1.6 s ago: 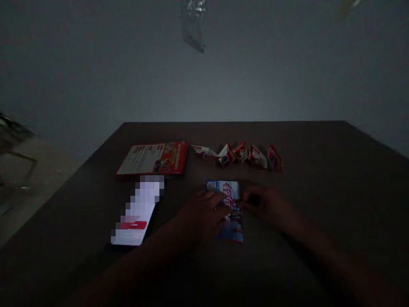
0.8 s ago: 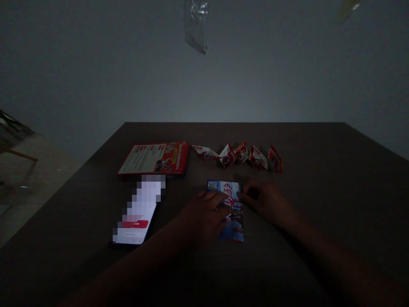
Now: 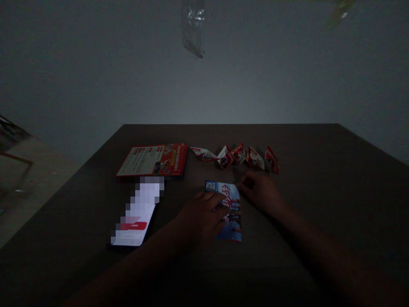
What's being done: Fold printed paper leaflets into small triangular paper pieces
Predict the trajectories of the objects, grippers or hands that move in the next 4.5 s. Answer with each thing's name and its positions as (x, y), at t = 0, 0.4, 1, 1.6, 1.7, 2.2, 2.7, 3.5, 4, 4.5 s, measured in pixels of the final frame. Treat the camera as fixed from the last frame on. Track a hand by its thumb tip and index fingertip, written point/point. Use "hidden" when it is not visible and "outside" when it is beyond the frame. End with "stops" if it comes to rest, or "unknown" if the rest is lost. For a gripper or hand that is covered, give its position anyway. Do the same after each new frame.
right hand: (240, 185)/(242, 186) (239, 192)/(243, 194) (241, 209)/(246, 204) (241, 203)/(246, 202) (241, 200)/(245, 199) (241, 185)/(245, 186) (240, 196)/(245, 195) (240, 200)/(245, 199) (243, 220)/(246, 210) (245, 238)/(245, 221)

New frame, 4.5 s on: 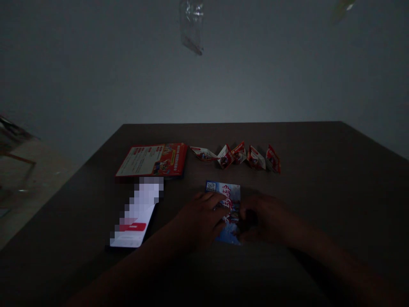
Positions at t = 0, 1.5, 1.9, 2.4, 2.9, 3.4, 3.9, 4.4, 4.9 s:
blue printed paper leaflet: (226, 212) (224, 206) (234, 198) (242, 212) (237, 210) (227, 211) (228, 217) (222, 210) (222, 210)
left hand: (224, 223)/(231, 215) (225, 232)/(228, 212) (222, 210)/(227, 205) (220, 202)/(220, 212) (218, 197)/(215, 210) (211, 196)/(203, 208) (222, 219)/(225, 213) (217, 213)/(228, 205) (217, 213)/(225, 202)
right hand: (245, 239)/(246, 222) (237, 230)/(233, 224) (250, 206)/(248, 203) (256, 185)/(255, 186) (247, 191)/(243, 189) (241, 199)/(239, 188) (239, 207)/(238, 208) (236, 209)/(232, 207) (238, 213)/(229, 192)

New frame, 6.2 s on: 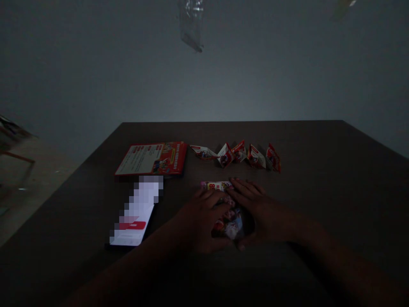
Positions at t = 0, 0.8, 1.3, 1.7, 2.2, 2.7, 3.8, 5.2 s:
blue printed paper leaflet: (224, 211) (224, 210) (224, 210) (220, 195) (221, 205) (220, 201) (238, 206) (229, 189)
left hand: (231, 246)/(235, 209) (231, 245)/(233, 208) (229, 242)/(232, 213) (224, 217)/(222, 201) (232, 252)/(229, 213) (224, 232)/(228, 220) (217, 200)/(218, 208) (219, 214)/(228, 203)
right hand: (243, 248)/(227, 189) (238, 241)/(227, 187) (233, 222)/(229, 186) (234, 213)/(229, 204) (234, 210)/(228, 202) (234, 211)/(230, 206) (252, 191)/(254, 188) (251, 216)/(243, 207)

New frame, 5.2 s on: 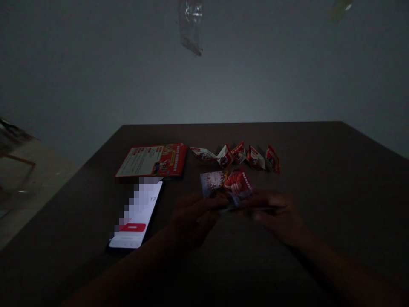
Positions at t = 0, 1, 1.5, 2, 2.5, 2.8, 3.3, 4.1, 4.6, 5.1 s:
blue printed paper leaflet: (228, 190) (246, 197) (247, 195) (248, 192) (241, 196) (239, 198) (239, 202) stops
left hand: (218, 215)/(227, 204) (216, 205)/(217, 205) (226, 216)/(225, 219) (228, 216)/(226, 220) (232, 230)/(230, 227) (234, 234)/(229, 230) (225, 233)/(232, 231) (222, 203)/(221, 207) (223, 203)/(220, 212) (223, 202)/(220, 213)
right hand: (250, 218)/(242, 209) (251, 197)/(265, 216) (254, 191)/(259, 211) (260, 187)/(263, 212) (252, 184)/(252, 207) (248, 185)/(250, 207) (243, 186)/(246, 203) (250, 195)/(262, 221) (250, 195)/(258, 217) (250, 194)/(256, 215)

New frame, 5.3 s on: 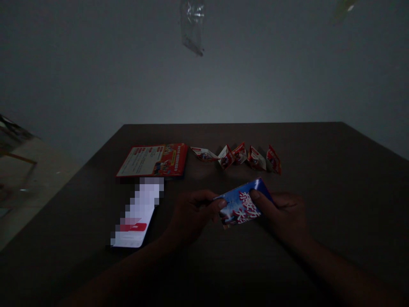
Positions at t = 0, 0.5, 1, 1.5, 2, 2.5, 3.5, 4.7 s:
blue printed paper leaflet: (242, 203) (242, 202) (242, 203) (241, 203) (243, 203) (242, 203) (243, 200) (248, 233)
left hand: (223, 202)/(221, 212) (223, 204)/(221, 214) (224, 204)/(221, 216) (223, 205)/(220, 216) (224, 204)/(221, 215) (223, 205)/(220, 216) (218, 201)/(218, 207) (228, 214)/(225, 217)
right hand: (251, 194)/(261, 217) (250, 194)/(258, 217) (251, 193)/(255, 213) (251, 194)/(258, 215) (251, 194)/(259, 216) (252, 192)/(256, 213) (251, 192)/(255, 211) (242, 209)/(239, 214)

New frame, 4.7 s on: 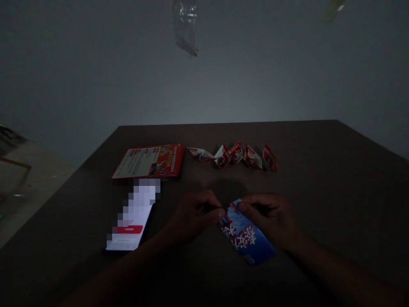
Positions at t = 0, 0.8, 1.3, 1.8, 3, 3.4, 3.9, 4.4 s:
blue printed paper leaflet: (245, 232) (239, 221) (239, 221) (239, 233) (242, 241) (239, 232) (239, 228) (238, 228)
left hand: (224, 214)/(222, 217) (220, 214)/(220, 211) (221, 214)/(219, 218) (221, 212)/(220, 221) (226, 213)/(221, 226) (225, 210)/(220, 227) (223, 209)/(221, 225) (222, 208)/(221, 222)
right hand: (239, 208)/(236, 214) (250, 212)/(240, 210) (249, 210)/(242, 211) (248, 208)/(247, 214) (247, 208)/(248, 220) (247, 202)/(247, 214) (247, 201)/(247, 211) (248, 197)/(247, 206)

